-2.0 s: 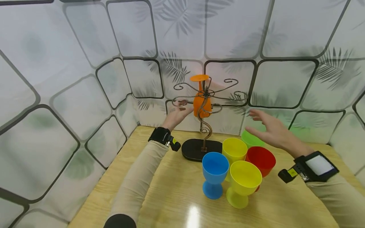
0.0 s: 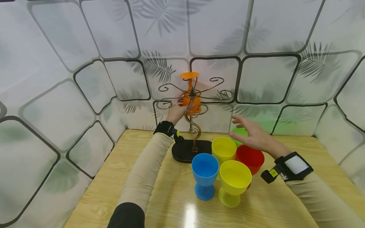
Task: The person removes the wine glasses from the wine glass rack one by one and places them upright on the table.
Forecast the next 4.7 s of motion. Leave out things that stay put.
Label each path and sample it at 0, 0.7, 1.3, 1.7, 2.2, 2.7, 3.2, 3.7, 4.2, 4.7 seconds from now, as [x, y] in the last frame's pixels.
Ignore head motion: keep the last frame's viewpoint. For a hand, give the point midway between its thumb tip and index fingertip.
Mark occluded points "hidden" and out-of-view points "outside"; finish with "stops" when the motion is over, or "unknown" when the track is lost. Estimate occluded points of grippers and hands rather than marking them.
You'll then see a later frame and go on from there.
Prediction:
orange plastic wine glass: [192, 99] [192, 101] [188, 102] [183, 102] [177, 105] [174, 112] [169, 120] [173, 127] [176, 134] [174, 141]
left hand: [190, 97] [188, 100] [185, 102] [180, 104] [174, 105] [171, 112] [166, 119] [169, 127] [172, 134] [170, 140]

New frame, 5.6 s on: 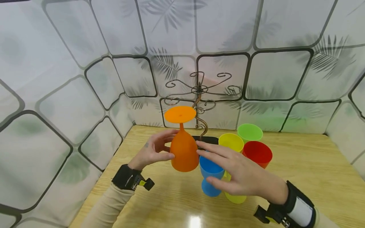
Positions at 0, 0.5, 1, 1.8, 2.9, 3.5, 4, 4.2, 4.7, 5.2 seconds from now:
orange plastic wine glass: [184, 145] [191, 145] [201, 140] [216, 131] [243, 122] [255, 118] [264, 116] [267, 115] [275, 118] [280, 121]
left hand: [178, 142] [184, 140] [193, 132] [207, 123] [222, 117] [229, 115] [236, 116] [240, 116] [250, 114] [257, 111]
right hand: [202, 166] [204, 166] [214, 157] [226, 150] [237, 143] [252, 126] [267, 117] [270, 114] [278, 115] [282, 116]

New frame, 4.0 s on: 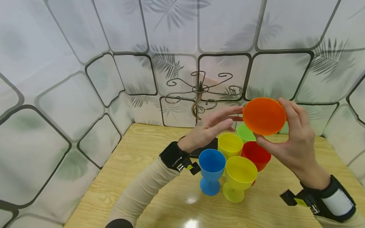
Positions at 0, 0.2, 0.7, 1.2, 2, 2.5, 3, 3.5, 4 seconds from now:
orange plastic wine glass: [265, 117] [268, 115] [275, 119] [279, 122] [280, 135] [276, 143] [274, 148] [273, 151] [272, 151]
left hand: [237, 115] [241, 116] [250, 114] [258, 112] [264, 123] [265, 133] [264, 138] [264, 142] [264, 142]
right hand: [268, 117] [270, 115] [278, 116] [281, 117] [284, 128] [282, 136] [279, 141] [278, 144] [278, 146]

